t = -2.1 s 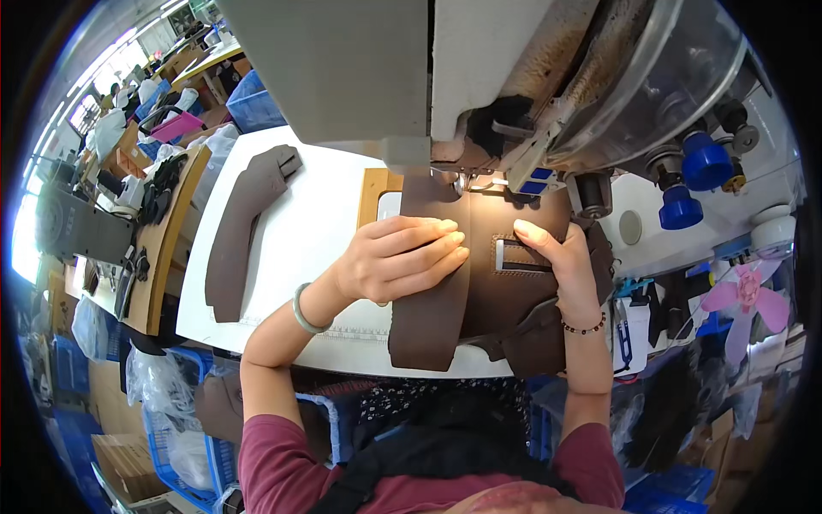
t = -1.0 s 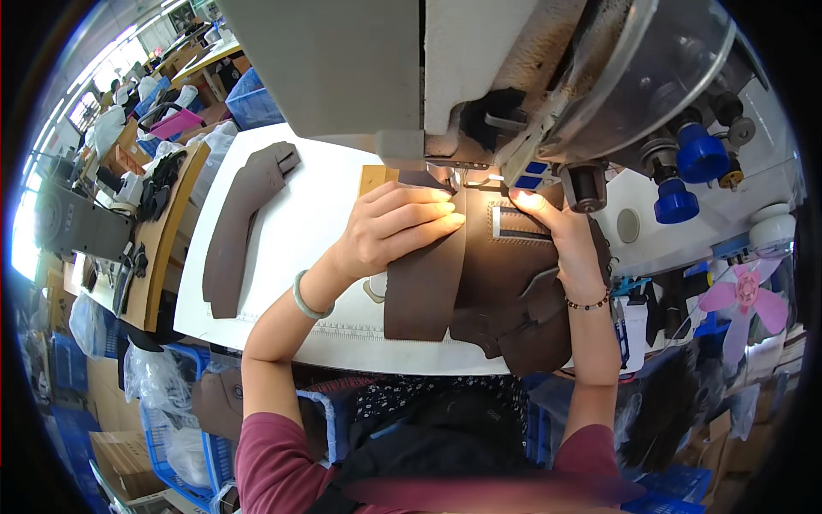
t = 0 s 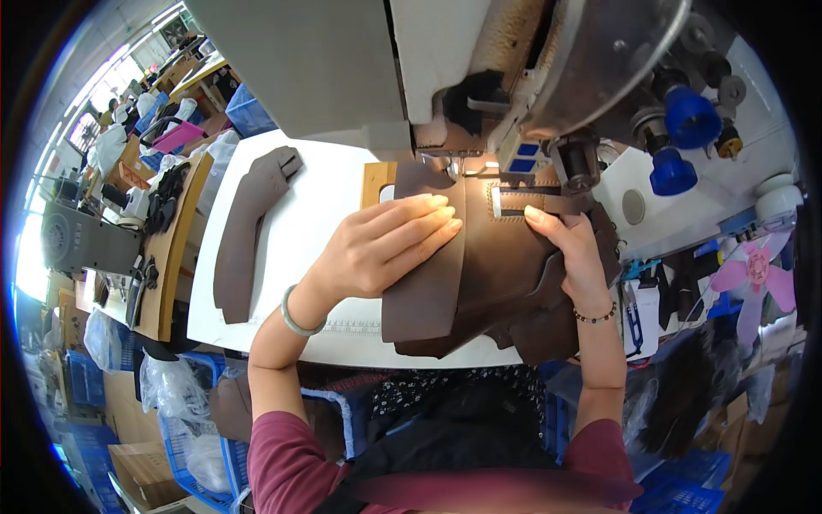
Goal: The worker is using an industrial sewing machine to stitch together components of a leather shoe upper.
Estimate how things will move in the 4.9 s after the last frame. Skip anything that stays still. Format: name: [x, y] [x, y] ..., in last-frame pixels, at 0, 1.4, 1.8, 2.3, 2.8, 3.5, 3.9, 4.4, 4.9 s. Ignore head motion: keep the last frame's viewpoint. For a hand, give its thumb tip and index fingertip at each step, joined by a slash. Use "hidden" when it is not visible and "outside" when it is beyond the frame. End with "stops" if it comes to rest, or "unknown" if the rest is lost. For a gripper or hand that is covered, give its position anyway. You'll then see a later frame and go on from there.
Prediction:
brown leather shoe upper with stitched-on strip: [475, 251] [476, 232] [477, 245] [479, 250] [479, 239] [480, 239] [477, 253] stops
left hand: [427, 254]/[448, 221] [425, 238]/[444, 212] [425, 246]/[444, 215] [427, 246]/[448, 219] [424, 234]/[450, 201] [425, 226]/[444, 198] [415, 238]/[445, 230] [435, 240]/[454, 235] [440, 241]/[453, 238]
right hand: [529, 218]/[516, 200] [525, 188]/[515, 190] [525, 202]/[515, 191] [527, 204]/[517, 199] [528, 187]/[517, 180] [561, 197]/[538, 182] [521, 248]/[512, 220] [522, 247]/[515, 220] [549, 261]/[550, 241]

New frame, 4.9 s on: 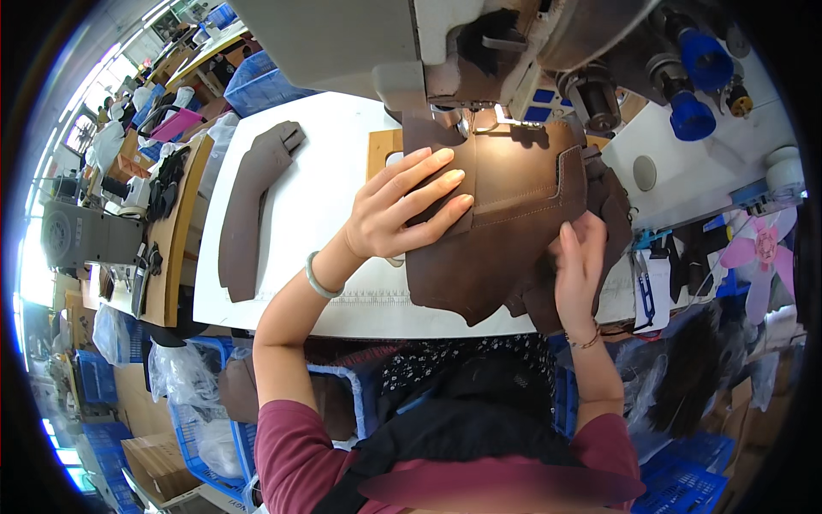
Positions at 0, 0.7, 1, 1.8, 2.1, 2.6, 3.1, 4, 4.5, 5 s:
brown leather shoe upper with stitched-on strip: [485, 215] [482, 219] [484, 214] [485, 203] [485, 198] [484, 196] [484, 191] [485, 192] [475, 196] [476, 193]
left hand: [450, 203]/[465, 200] [448, 211]/[460, 202] [451, 201]/[462, 187] [449, 196]/[462, 170] [448, 189]/[459, 159] [449, 199]/[458, 161] [439, 181]/[463, 159] [442, 183]/[461, 161] [443, 193]/[454, 169] [442, 193]/[456, 163]
right hand: [562, 226]/[562, 205] [504, 233]/[490, 218] [508, 217]/[497, 203] [514, 209]/[496, 182] [517, 200]/[497, 170] [521, 194]/[497, 164] [568, 118]/[549, 148] [582, 132]/[553, 158] [519, 221]/[497, 184] [510, 215]/[492, 189]

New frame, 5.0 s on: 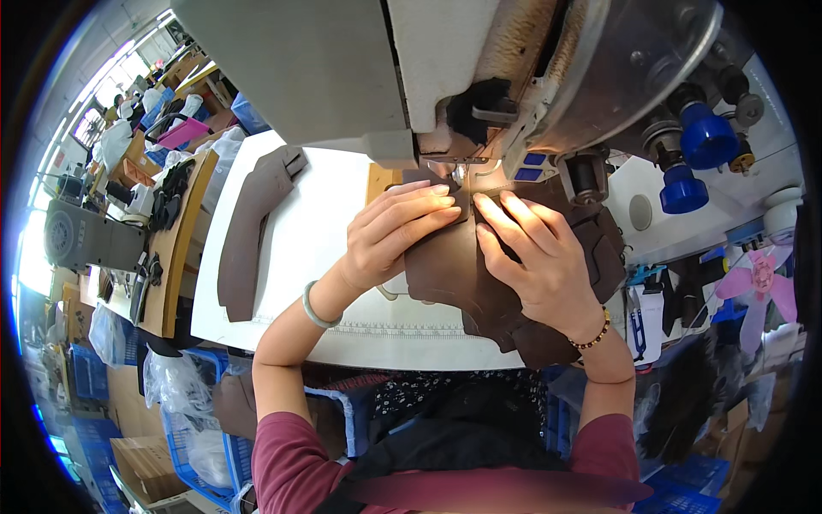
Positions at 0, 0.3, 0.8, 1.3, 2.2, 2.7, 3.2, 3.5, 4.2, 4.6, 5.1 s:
brown leather shoe upper with stitched-on strip: [470, 236] [468, 236] [469, 239] [470, 227] [469, 225] [465, 226] [464, 224] [465, 222] [463, 213] stops
left hand: [436, 234]/[452, 206] [437, 236]/[452, 209] [436, 235]/[452, 210] [440, 228]/[448, 206] [439, 234]/[453, 195] [430, 222]/[450, 194] [418, 221]/[449, 197] [423, 215]/[451, 198] [420, 219]/[450, 192] [424, 221]/[444, 191] [436, 220]/[439, 184]
right hand: [502, 259]/[486, 233] [497, 253]/[488, 232] [495, 252]/[486, 234] [493, 244]/[484, 226] [499, 235]/[484, 212] [491, 260]/[480, 224] [491, 250]/[480, 225] [491, 250]/[480, 225] [490, 241]/[478, 216] [491, 236]/[479, 211] [495, 233]/[481, 206]

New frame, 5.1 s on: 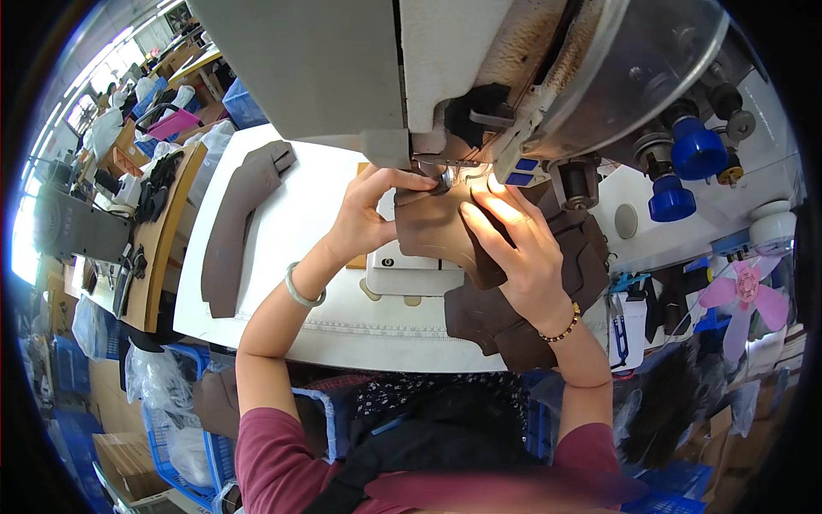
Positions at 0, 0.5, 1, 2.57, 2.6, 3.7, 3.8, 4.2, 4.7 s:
brown leather shoe upper with stitched-on strip: [451, 212] [456, 213] [467, 207] stops
left hand: [423, 222]/[428, 186] [418, 210]/[424, 185] [416, 227]/[446, 200] [424, 224]/[451, 199] [424, 224]/[451, 199] [428, 231]/[451, 209] [432, 227]/[451, 209] [433, 231]/[445, 211] [435, 233]/[447, 217]
right hand: [482, 236]/[470, 209] [527, 253]/[503, 226] [792, 247]/[792, 234] [559, 167]/[535, 218] [548, 155]/[526, 206] [485, 241]/[485, 231] [486, 239]/[486, 232] [490, 237]/[485, 229] [493, 242]/[486, 228]

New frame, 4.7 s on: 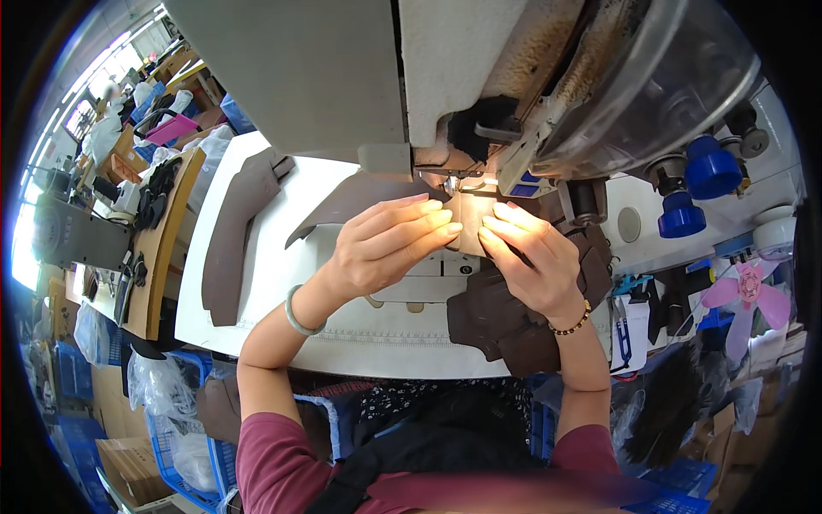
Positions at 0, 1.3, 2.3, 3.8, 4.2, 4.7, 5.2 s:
brown leather shoe upper with stitched-on strip: [470, 216] [470, 210] [468, 200] [458, 190] [458, 188] [456, 185] [378, 167]
left hand: [436, 241]/[448, 225] [421, 241]/[443, 216] [421, 229]/[446, 208] [422, 216]/[428, 196] [422, 216]/[427, 195] [420, 215]/[430, 195] [370, 153]/[397, 143]
right hand: [495, 249]/[489, 235] [473, 251]/[486, 233] [478, 237]/[497, 224] [500, 213]/[503, 198] [500, 211]/[503, 195] [501, 205]/[502, 189] [503, 207]/[507, 197]

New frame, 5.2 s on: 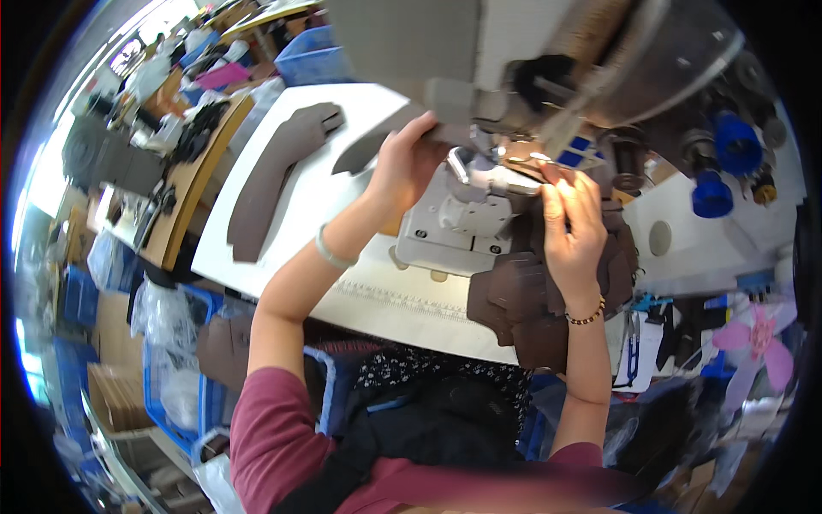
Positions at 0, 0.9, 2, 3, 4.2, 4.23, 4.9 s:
brown leather shoe upper with stitched-on strip: [430, 128] [219, 350] [236, 354] stops
curved brown leather strip: [270, 167] [270, 167] [280, 166] [385, 221] [370, 231] [370, 231] [383, 237]
left hand: [424, 118]/[451, 114] [165, 357]/[168, 342] [287, 169]/[277, 147] [398, 240]/[398, 215] [223, 280]/[224, 271] [220, 277]/[215, 270] [375, 208]/[358, 175]
right hand: [544, 191]/[549, 182] [595, 186]/[594, 169] [582, 187]/[599, 177] [581, 188]/[599, 179] [583, 197]/[605, 183] [581, 198]/[604, 183] [536, 208]/[584, 181]

